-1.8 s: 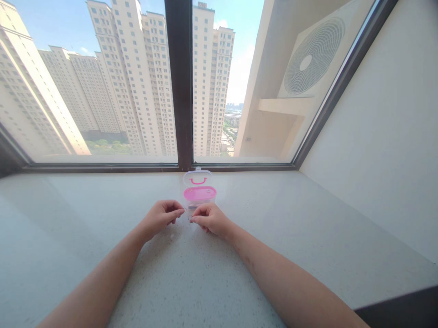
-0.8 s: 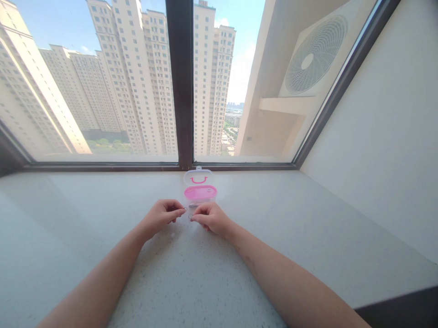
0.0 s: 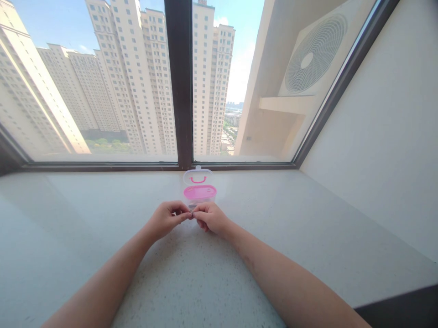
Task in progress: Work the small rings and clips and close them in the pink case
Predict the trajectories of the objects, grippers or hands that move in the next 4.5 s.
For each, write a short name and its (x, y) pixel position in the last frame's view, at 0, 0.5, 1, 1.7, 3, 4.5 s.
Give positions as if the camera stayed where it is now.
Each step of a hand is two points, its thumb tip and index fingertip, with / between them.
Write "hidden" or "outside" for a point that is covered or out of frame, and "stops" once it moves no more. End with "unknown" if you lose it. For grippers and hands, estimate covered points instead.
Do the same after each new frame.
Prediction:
small dark ring: (192, 215) (193, 216) (194, 214) (184, 192) (189, 194) (189, 194)
left hand: (192, 215)/(190, 218) (193, 216)/(191, 220) (192, 215)/(192, 218) (184, 194)/(182, 195) (166, 216)/(164, 214) (176, 210)/(175, 214)
right hand: (193, 215)/(193, 220) (195, 216)/(194, 220) (198, 216)/(195, 222) (195, 213)/(188, 220) (190, 219)/(187, 223) (190, 231)/(191, 233)

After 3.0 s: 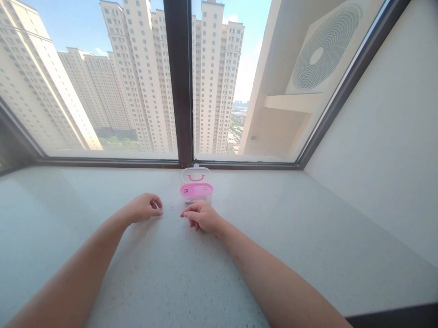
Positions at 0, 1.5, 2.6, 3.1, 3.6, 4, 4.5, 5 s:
thin silver chain with small clasp: hidden (174, 208) (169, 207) (170, 218) (182, 221) (181, 220) (183, 217) (181, 212)
left hand: (163, 212)/(162, 210) (172, 206)/(171, 210) (170, 206)/(170, 205) (171, 217)/(170, 217) (179, 223)/(180, 222) (181, 218)/(180, 220) (182, 217)/(179, 220) (181, 211)/(180, 217)
right hand: (185, 215)/(182, 220) (185, 227)/(186, 229) (184, 222)/(187, 224) (184, 220)/(187, 222) (182, 224)/(184, 226) (183, 223)/(185, 224) (184, 223)/(186, 225) (185, 215)/(186, 218)

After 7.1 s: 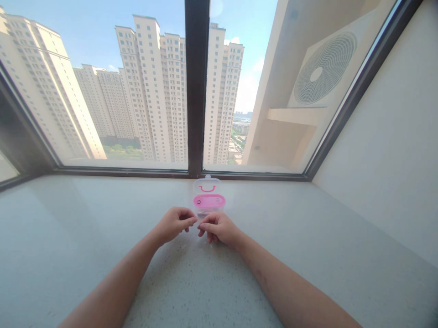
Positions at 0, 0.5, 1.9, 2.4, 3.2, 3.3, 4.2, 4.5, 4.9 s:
thin silver chain with small clasp: (198, 222) (198, 222) (199, 222) (199, 220) (198, 219) (198, 219) (201, 211) stops
left hand: (198, 220)/(197, 225) (197, 218)/(196, 223) (198, 221)/(196, 223) (197, 218)/(196, 221) (194, 217)/(195, 219) (194, 217)/(195, 219) (193, 210)/(193, 211) stops
right hand: (200, 226)/(199, 231) (201, 225)/(201, 229) (201, 223)/(203, 227) (204, 222)/(203, 225) (203, 222)/(202, 223) (203, 221)/(202, 223) (209, 214)/(208, 216) stops

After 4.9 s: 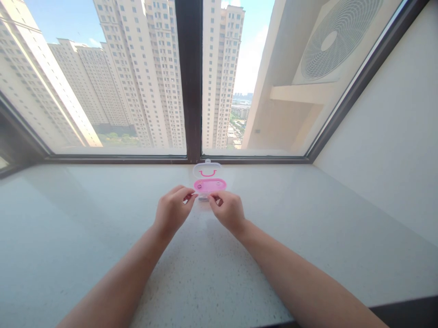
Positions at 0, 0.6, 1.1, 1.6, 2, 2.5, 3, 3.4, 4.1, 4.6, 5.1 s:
thin silver chain with small clasp: (203, 196) (202, 197) (203, 199) (201, 204) (205, 203) (206, 205) (205, 208) (204, 210) (201, 205) (204, 208) (204, 214)
left hand: (195, 195)/(195, 195) (196, 197)/(197, 196) (202, 199)/(201, 198) (199, 203)/(196, 204) (198, 204)/(196, 206) (198, 207)/(197, 206) (197, 208)/(195, 209) (197, 210)/(196, 210) (196, 203)/(194, 205) (203, 209)/(200, 208) (205, 213)/(203, 213)
right hand: (211, 197)/(210, 200) (209, 199)/(208, 201) (207, 202)/(205, 204) (205, 205)/(206, 208) (215, 201)/(214, 204) (216, 204)/(214, 206) (215, 207)/(212, 210) (214, 210)/(210, 212) (211, 206)/(206, 208) (208, 206)/(206, 209) (206, 216)/(206, 217)

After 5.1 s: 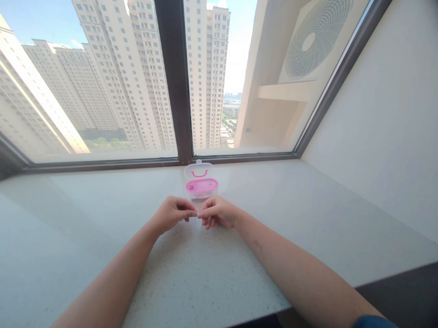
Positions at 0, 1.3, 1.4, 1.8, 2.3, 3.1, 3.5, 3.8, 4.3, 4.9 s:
thin silver chain with small clasp: (198, 215) (197, 213) (197, 212) (196, 207) (196, 199) stops
left hand: (198, 214)/(196, 215) (197, 215)/(197, 216) (197, 214)/(197, 215) (196, 208)/(194, 210) (191, 198)/(189, 201) (186, 193)/(188, 198) (187, 195)/(187, 198) (188, 196)/(188, 199) (188, 197)/(189, 200) (190, 198)/(189, 203)
right hand: (199, 217)/(200, 218) (199, 213)/(202, 214) (198, 211)/(201, 212) (200, 208)/(203, 209) (204, 197)/(205, 202) (204, 198)/(202, 201) stops

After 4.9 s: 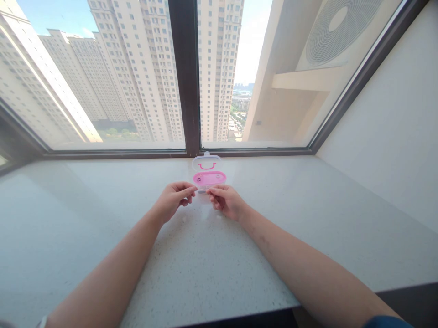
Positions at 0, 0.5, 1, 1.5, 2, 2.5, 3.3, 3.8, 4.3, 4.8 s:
right hand: (210, 190)/(208, 193) (211, 190)/(208, 193) (209, 193)/(207, 196) (208, 196)/(208, 196) (208, 196)/(210, 197) (208, 197)/(209, 198) (204, 200)/(206, 201) stops

